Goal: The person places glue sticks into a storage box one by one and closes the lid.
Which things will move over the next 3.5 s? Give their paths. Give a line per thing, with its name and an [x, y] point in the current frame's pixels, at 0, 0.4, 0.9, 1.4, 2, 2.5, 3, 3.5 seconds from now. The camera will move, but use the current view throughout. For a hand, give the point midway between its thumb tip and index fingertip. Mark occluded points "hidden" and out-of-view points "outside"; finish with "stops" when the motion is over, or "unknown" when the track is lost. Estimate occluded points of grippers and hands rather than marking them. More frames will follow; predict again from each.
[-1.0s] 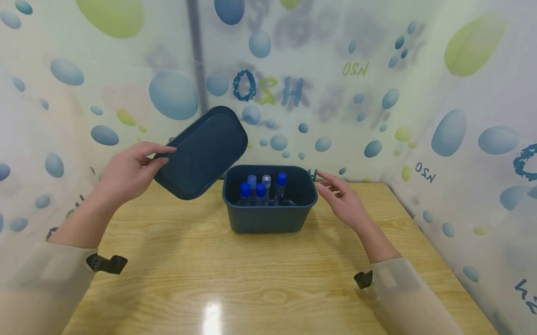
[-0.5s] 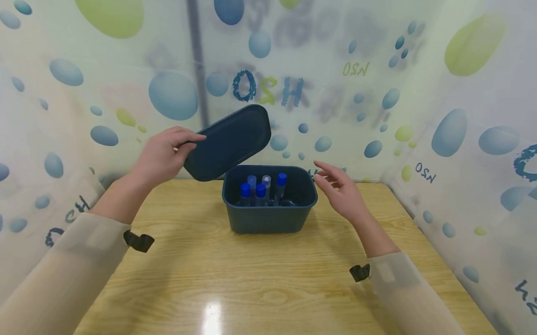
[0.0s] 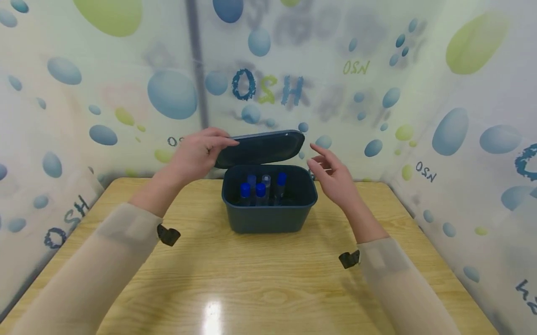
dark blue storage box lid: [258, 149] [270, 156] [267, 163] [270, 173] [270, 181] stops
left hand: [226, 145] [238, 154] [237, 158] [233, 181] [232, 200] [232, 204] [231, 208] [227, 182]
right hand: [306, 153] [306, 151] [308, 164] [307, 179] [305, 195] [305, 200] [306, 202] [306, 186]

